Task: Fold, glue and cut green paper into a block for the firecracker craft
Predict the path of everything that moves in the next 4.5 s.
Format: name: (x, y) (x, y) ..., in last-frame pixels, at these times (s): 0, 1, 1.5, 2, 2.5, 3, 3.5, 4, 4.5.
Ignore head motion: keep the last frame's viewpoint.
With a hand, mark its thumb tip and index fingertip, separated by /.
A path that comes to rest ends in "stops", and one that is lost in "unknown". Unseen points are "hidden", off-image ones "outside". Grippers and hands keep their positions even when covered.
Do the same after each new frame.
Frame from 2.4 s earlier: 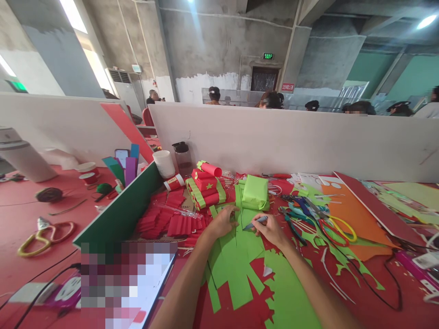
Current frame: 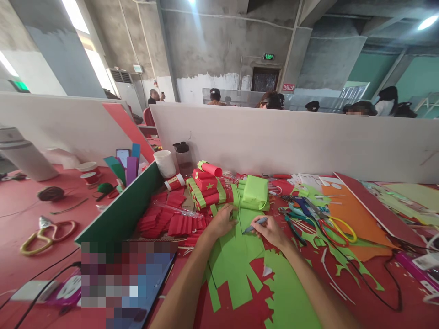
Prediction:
blue-gray pen: (256, 224) hidden hidden (257, 216) (259, 229) (259, 231) (259, 234) stops
right hand: (252, 226)/(252, 230) (186, 259)/(168, 271) (184, 268)/(175, 270) (243, 213)/(234, 220) (250, 230)/(249, 233) (251, 233)/(251, 238) (251, 236)/(251, 242) (251, 240)/(252, 246) (251, 243)/(252, 249)

